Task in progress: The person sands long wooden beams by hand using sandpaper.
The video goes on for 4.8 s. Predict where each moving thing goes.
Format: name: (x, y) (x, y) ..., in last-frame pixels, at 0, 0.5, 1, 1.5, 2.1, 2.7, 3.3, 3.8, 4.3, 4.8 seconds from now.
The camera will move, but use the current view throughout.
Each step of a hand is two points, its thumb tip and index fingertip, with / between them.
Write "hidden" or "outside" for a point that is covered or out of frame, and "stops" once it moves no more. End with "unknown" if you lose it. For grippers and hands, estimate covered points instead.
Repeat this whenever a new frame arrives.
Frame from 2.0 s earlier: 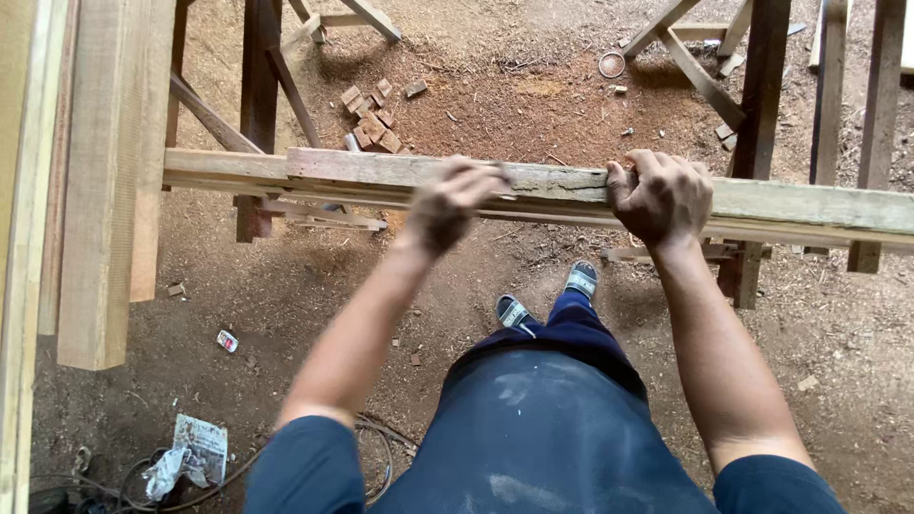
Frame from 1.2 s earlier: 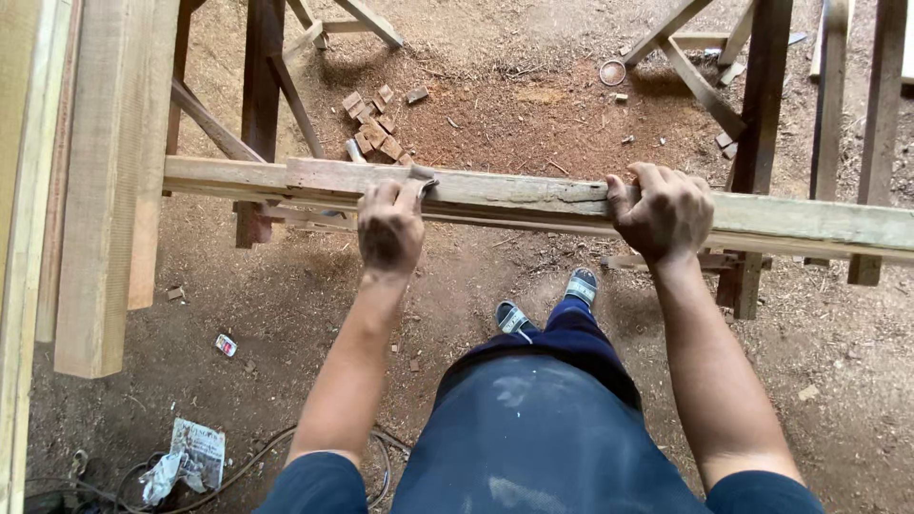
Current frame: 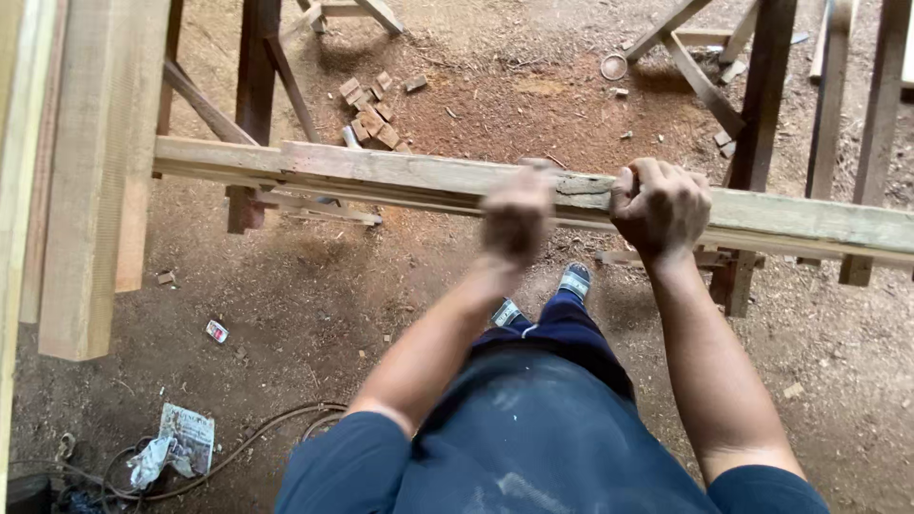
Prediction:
small folded piece of sandpaper: (537, 167) (526, 163) (437, 177) (477, 161) (616, 165) (622, 170) (558, 170) (553, 159) (542, 169) (513, 146)
left hand: (523, 166)/(522, 171) (534, 175)/(538, 171) (441, 165)/(439, 170) (489, 160)/(481, 168) (621, 172)/(612, 178) (624, 177)/(622, 172) (561, 168)/(552, 166) (553, 157)/(558, 157) (543, 164)/(551, 164) (547, 158)/(555, 161)
right hand: (632, 164)/(636, 173) (628, 168)/(627, 173) (630, 225)/(666, 165) (630, 210)/(673, 161) (636, 196)/(677, 157) (624, 199)/(671, 156) (621, 209)/(674, 164) (625, 198)/(676, 155) (620, 198)/(673, 158) (633, 202)/(684, 158)

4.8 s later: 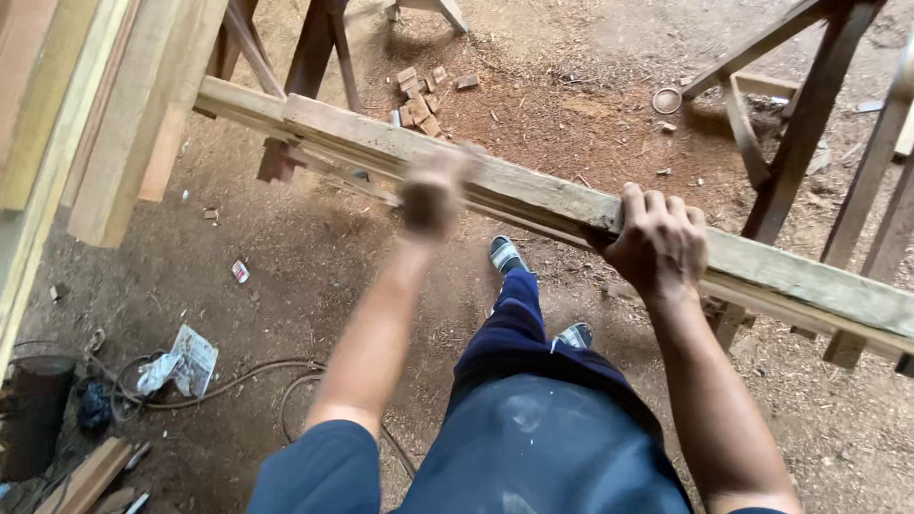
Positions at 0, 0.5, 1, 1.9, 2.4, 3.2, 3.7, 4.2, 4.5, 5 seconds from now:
small folded piece of sandpaper: (468, 154) (448, 147) (492, 150) (436, 150) (384, 170) (282, 149) (293, 145) (301, 150) (253, 121) (288, 155)
left hand: (498, 171)/(507, 176) (478, 170)/(478, 185) (474, 126)/(485, 159) (425, 149)/(433, 166) (378, 180)/(387, 178) (283, 159)/(284, 144) (275, 162)/(283, 137) (296, 165)/(297, 148) (256, 129)/(265, 118) (286, 170)/(287, 149)
right hand: (573, 231)/(630, 198) (584, 248)/(629, 178) (602, 250)/(616, 172) (533, 245)/(542, 175) (421, 204)/(441, 153) (437, 205)/(458, 151) (437, 196)/(473, 168) (329, 182)/(359, 147) stops

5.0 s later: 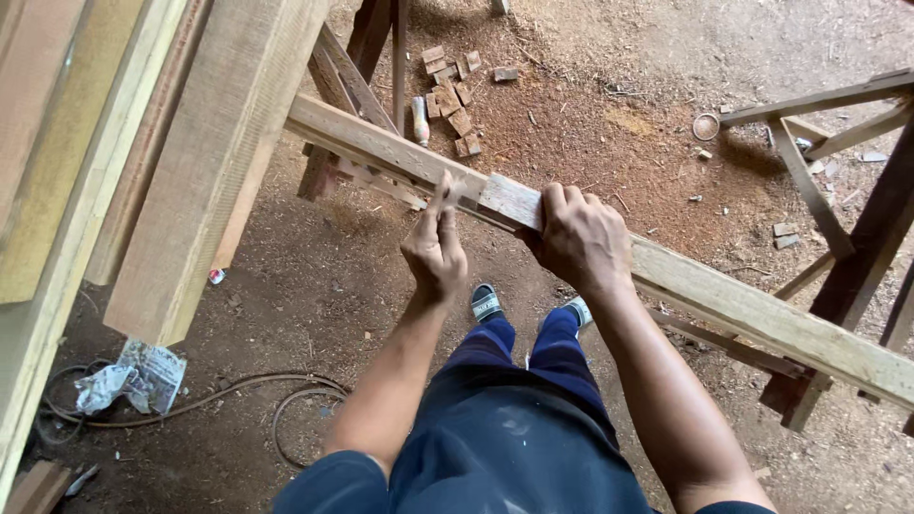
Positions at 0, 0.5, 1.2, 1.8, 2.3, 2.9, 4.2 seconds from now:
small folded piece of sandpaper: (454, 190) (531, 181) (699, 281) (831, 339) outside (745, 317) outside
left hand: (450, 207)/(452, 182) (495, 224)/(530, 201) (599, 275)/(587, 225) (630, 263)/(612, 226) (647, 262)/(638, 215) (703, 349)/(797, 274) (806, 370)/(799, 312)
right hand: (517, 228)/(553, 205) (510, 232)/(531, 180) (695, 289)/(693, 264) (857, 342)/(848, 329) outside (758, 350)/(757, 323) outside

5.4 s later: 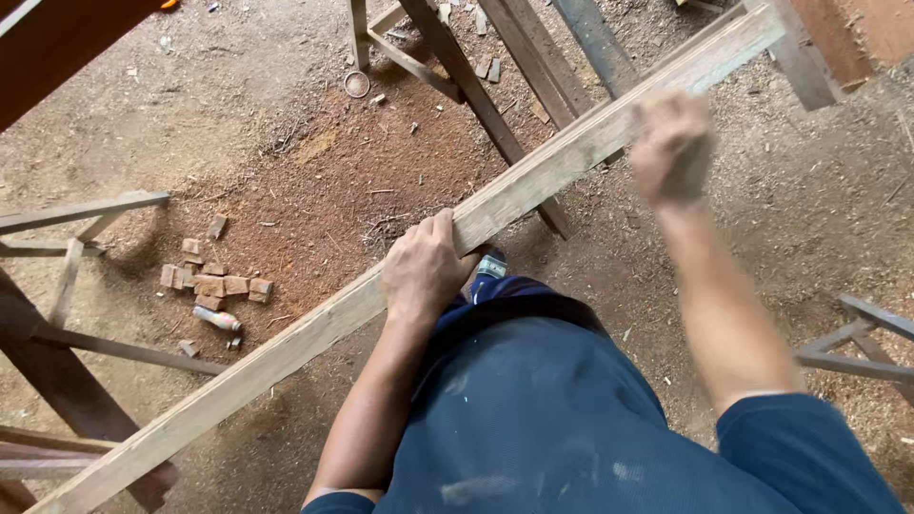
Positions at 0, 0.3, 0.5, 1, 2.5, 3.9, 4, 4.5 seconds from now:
small folded piece of sandpaper: (641, 114) (549, 176) (623, 128) (601, 156) (512, 199) (529, 207) (653, 164) (671, 134)
left hand: (483, 260)/(445, 220) (471, 271)/(423, 215) (410, 276)/(392, 235) (435, 290)/(409, 252) (393, 298)/(352, 282) (396, 309)/(350, 285) (412, 327)/(359, 279) (554, 241)/(527, 157)
right hand: (589, 136)/(573, 141) (528, 190)/(516, 191) (556, 165)/(546, 162) (570, 155)/(564, 166) (517, 189)/(511, 198) (546, 211)/(511, 214) (633, 147)/(616, 151) (637, 139)/(627, 131)

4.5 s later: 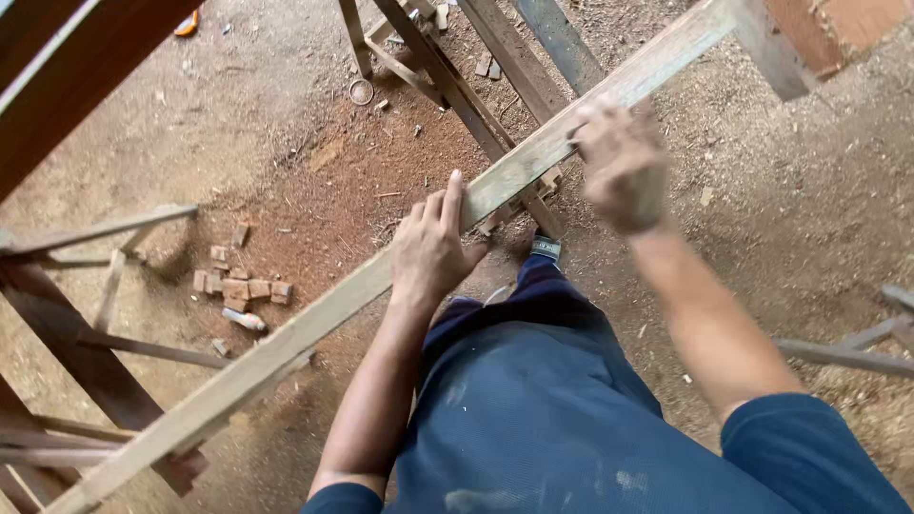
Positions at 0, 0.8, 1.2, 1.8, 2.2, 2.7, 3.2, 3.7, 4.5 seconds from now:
small folded piece of sandpaper: (578, 137) (485, 168) (518, 173) (556, 173) (506, 216) (572, 144) (476, 207) (435, 259) (606, 105)
left hand: (488, 250)/(448, 174) (484, 221)/(450, 190) (480, 226)/(456, 197) (482, 235)/(459, 207) (476, 231)/(458, 203) (485, 235)/(456, 196) (480, 237)/(435, 154) (439, 290)/(375, 210) (482, 278)/(429, 195)
right hand: (546, 146)/(538, 139) (499, 183)/(492, 182) (509, 180)/(513, 186) (545, 159)/(550, 164) (518, 188)/(523, 195) (557, 148)/(551, 166) (490, 191)/(499, 210) (451, 248)/(448, 247) (601, 116)/(576, 128)

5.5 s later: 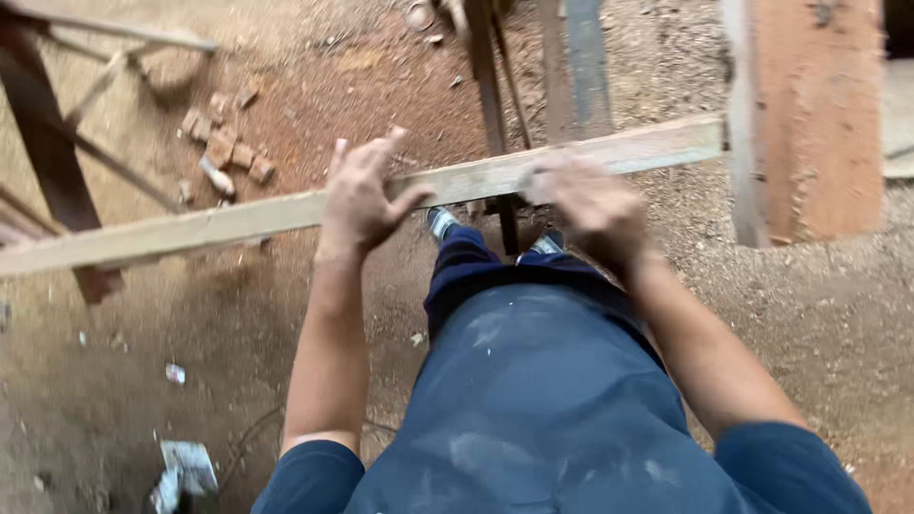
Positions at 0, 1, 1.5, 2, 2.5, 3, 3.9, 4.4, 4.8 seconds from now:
small folded piece of sandpaper: (533, 186) (517, 193) (591, 182) (368, 221) (350, 206) (227, 233) (305, 192) (277, 182) (277, 175)
left hand: (426, 191)/(395, 131) (382, 158)/(361, 148) (380, 166)/(364, 149) (227, 229)/(226, 216) (199, 199)/(202, 202) (178, 216)/(165, 198) (249, 203)/(253, 219) (242, 189)/(246, 204) (244, 190)/(247, 206)
right hand: (554, 183)/(541, 181) (517, 201)/(516, 199) (586, 193)/(590, 185) (390, 226)/(362, 215) (360, 219)/(340, 210) (241, 220)/(228, 212) (304, 187)/(298, 176) (275, 186)/(272, 175) (273, 185)/(270, 175)

